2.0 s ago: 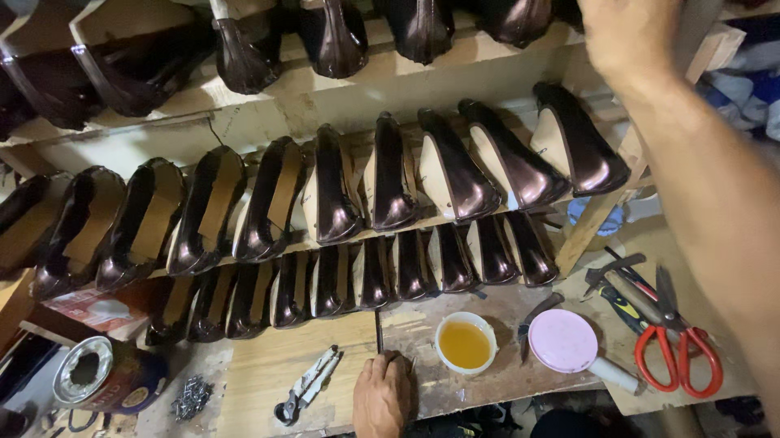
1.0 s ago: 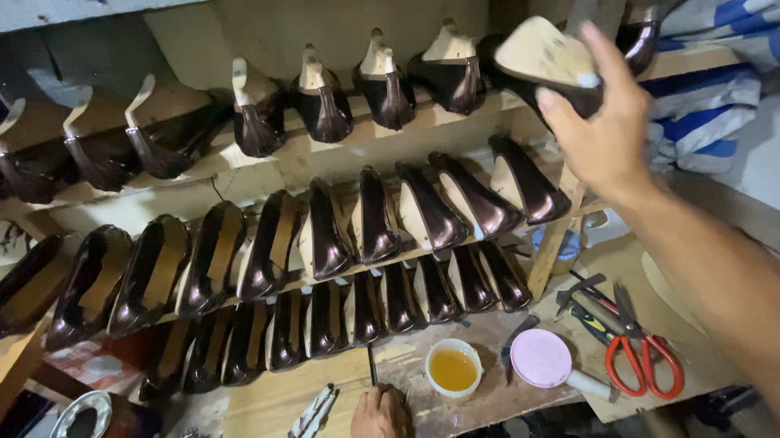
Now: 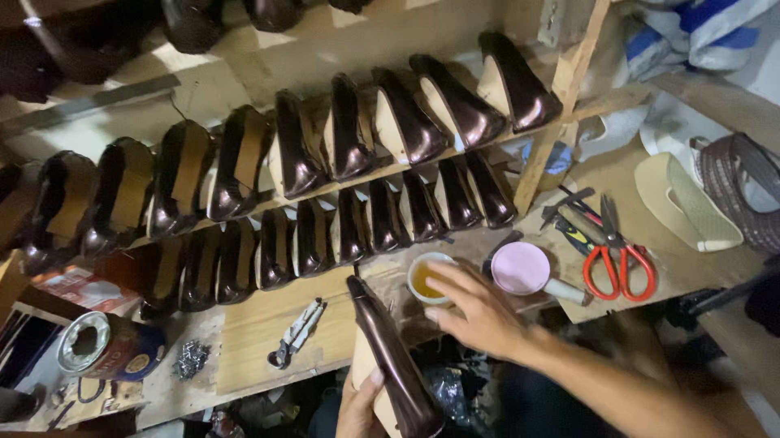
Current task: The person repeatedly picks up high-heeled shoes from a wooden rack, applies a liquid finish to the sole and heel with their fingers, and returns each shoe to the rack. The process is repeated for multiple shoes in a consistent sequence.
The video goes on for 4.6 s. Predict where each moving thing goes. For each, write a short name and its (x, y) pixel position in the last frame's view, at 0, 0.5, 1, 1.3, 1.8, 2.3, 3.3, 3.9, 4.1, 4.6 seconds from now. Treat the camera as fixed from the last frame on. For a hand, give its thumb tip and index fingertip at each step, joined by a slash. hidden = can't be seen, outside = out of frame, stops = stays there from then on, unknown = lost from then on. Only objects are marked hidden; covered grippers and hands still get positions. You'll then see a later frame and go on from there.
glossy dark brown shoe on a last: (392, 363) (399, 365) (398, 371) (414, 378) (426, 384) (424, 386) (396, 352) (405, 349) (405, 350) (409, 353)
left hand: (378, 371)/(386, 340) (363, 376)/(387, 341) (362, 353)/(390, 326) (381, 354)/(405, 326) (402, 372)/(415, 331) (399, 373)/(413, 333) (361, 337)/(377, 301) (375, 325)/(389, 296) (378, 325)/(393, 297) (380, 327)/(400, 301)
right hand: (429, 316)/(428, 278) (435, 321)/(431, 284) (428, 384)/(410, 356) (422, 380)/(399, 357) (430, 351)/(413, 341) (429, 349)/(414, 336) (433, 417)/(414, 399) outside/(400, 429) outside/(400, 431) outside/(417, 430)

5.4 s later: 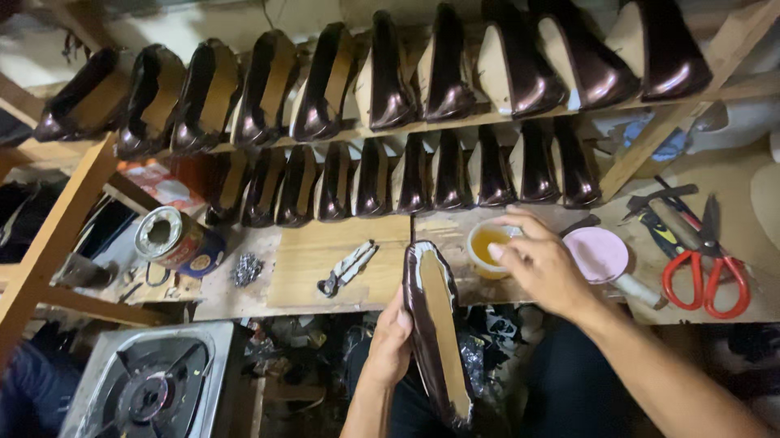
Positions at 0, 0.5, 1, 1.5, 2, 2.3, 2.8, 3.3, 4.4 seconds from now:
glossy dark brown shoe on a last: (436, 333) (458, 341) (460, 343) (457, 341) (460, 349) (428, 323) (421, 335) (434, 304) (449, 301)
left hand: (403, 319)/(419, 275) (434, 340)/(446, 285) (445, 346)/(448, 288) (440, 344)/(444, 286) (449, 356)/(446, 296) (387, 322)/(394, 278) (365, 321)/(418, 293) (402, 300)/(415, 269) (423, 291)/(431, 267)
right hand: (492, 258)/(493, 259) (462, 312)/(449, 282) (478, 307)/(463, 289) (467, 336)/(453, 321) (479, 298)/(466, 279) (486, 320)/(470, 282) (482, 263)/(482, 242) (496, 273)/(500, 290) (461, 375)/(442, 355)

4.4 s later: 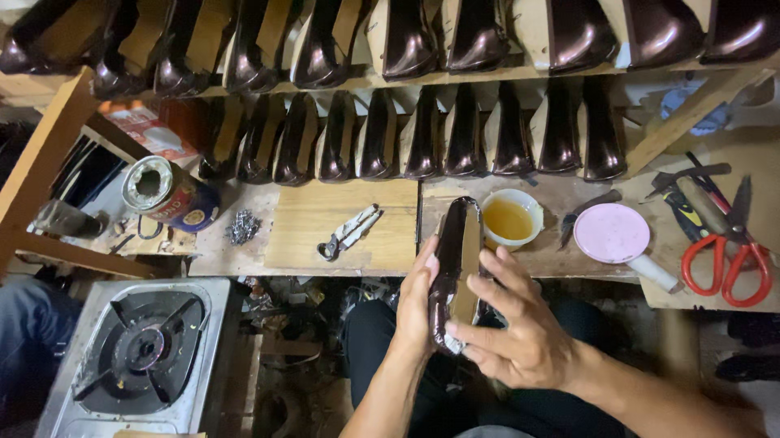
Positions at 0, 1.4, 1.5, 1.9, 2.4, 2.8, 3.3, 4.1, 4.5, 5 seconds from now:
glossy dark brown shoe on a last: (456, 275) (448, 278) (441, 278) (435, 274) (440, 280) (444, 285) (436, 273) (430, 279) (418, 295) (449, 304)
left hand: (430, 264)/(439, 237) (412, 262)/(435, 240) (404, 261)/(430, 240) (400, 255)/(427, 243) (412, 260)/(438, 246) (413, 260)/(441, 249) (410, 261)/(408, 232) (404, 286)/(401, 240) (386, 297)/(381, 254) (416, 290)/(432, 257)
right hand: (467, 355)/(448, 333) (456, 350)/(441, 332) (468, 299)/(465, 284) (502, 239)/(518, 235) (439, 348)/(410, 324) (455, 359)/(432, 347) (458, 371)/(434, 354) (473, 328)/(452, 312) (495, 250)/(509, 216) (494, 305)/(477, 267)

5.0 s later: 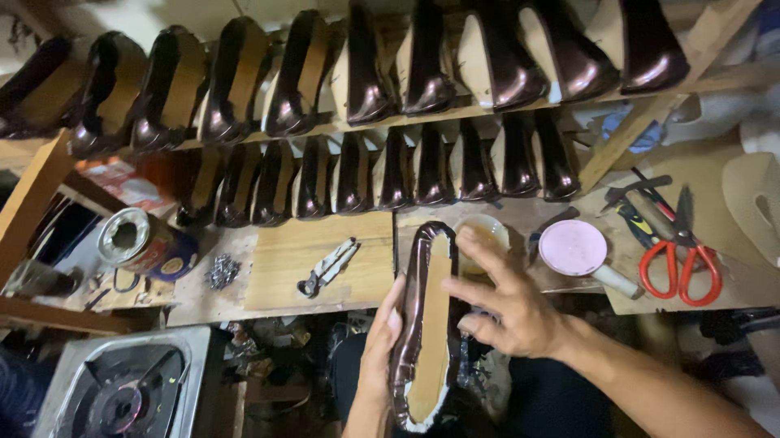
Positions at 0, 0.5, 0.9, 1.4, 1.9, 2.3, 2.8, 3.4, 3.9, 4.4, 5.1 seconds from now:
glossy dark brown shoe on a last: (425, 325) (436, 322) (427, 306) (421, 311) (438, 342) (437, 345) (433, 343) (422, 347) (421, 350) (423, 341) (401, 325)
left hand: (392, 314)/(406, 281) (406, 320)/(413, 279) (404, 308)/(399, 271) (400, 314)/(395, 276) (412, 347)/(420, 299) (413, 356)/(419, 309) (418, 358)/(419, 312) (386, 350)/(404, 305) (392, 344)/(408, 305) (389, 337)/(404, 297) (302, 337)/(382, 303)
right hand: (464, 321)/(446, 286) (456, 334)/(433, 309) (442, 361)/(424, 336) (438, 385)/(418, 367) (458, 318)/(443, 303) (462, 310)/(449, 293) (464, 300)/(454, 277) (469, 291)/(458, 260) (449, 332)/(432, 311) (432, 333)/(422, 309) (487, 312)/(470, 246)

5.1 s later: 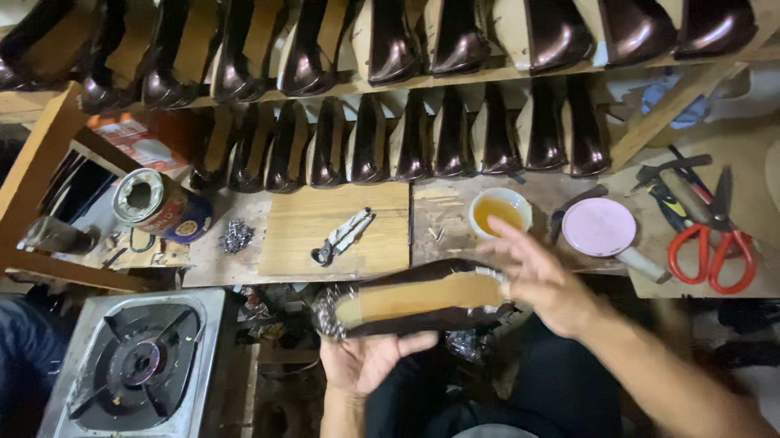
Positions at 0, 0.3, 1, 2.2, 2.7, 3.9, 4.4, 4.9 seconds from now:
glossy dark brown shoe on a last: (417, 299) (448, 324) (421, 278) (447, 294) (446, 293) (429, 315) (420, 300) (435, 317)
left hand: (316, 306)/(397, 276) (401, 332)/(443, 297) (384, 290)/(408, 252) (416, 287)/(436, 264) (407, 283)/(439, 273) (378, 336)/(419, 283) (381, 322)/(405, 272) (389, 344)/(412, 292)
right hand: (506, 291)/(492, 222) (492, 228)/(485, 216) (494, 232)/(508, 234) (451, 377)/(428, 366) (445, 371)/(428, 360) (505, 253)/(474, 241) (449, 392)/(423, 368) (483, 265)/(464, 242)

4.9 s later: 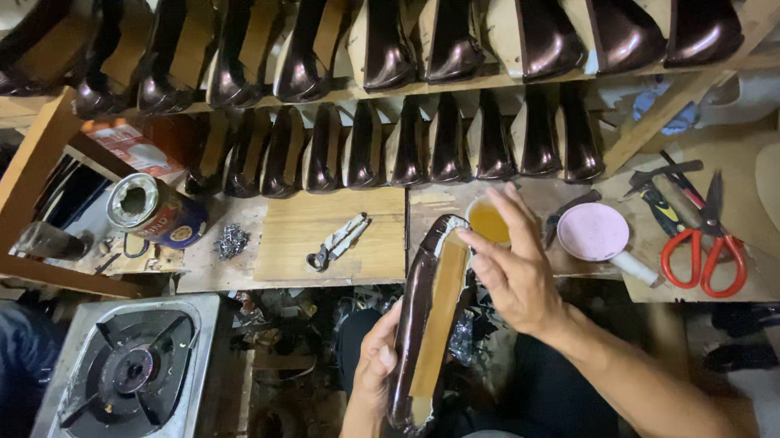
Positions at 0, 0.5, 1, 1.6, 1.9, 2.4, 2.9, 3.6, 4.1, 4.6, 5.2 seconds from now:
glossy dark brown shoe on a last: (430, 322) (415, 300) (436, 322) (401, 278) (473, 253) outside outside outside outside stops
left hand: (384, 350)/(407, 297) (378, 320)/(399, 279) (402, 341)/(414, 295) (412, 314)/(370, 275) (469, 306)/(423, 248) (422, 250)/(413, 231) (429, 258)/(425, 243) (425, 263)/(424, 249) (423, 253)/(419, 246) (423, 233)/(418, 225) (423, 230)/(417, 224)
right hand: (478, 270)/(459, 247) (438, 374)/(422, 336) (458, 284)/(454, 237) (457, 392)/(475, 297) (524, 341)/(560, 271) outside outside outside outside outside outside

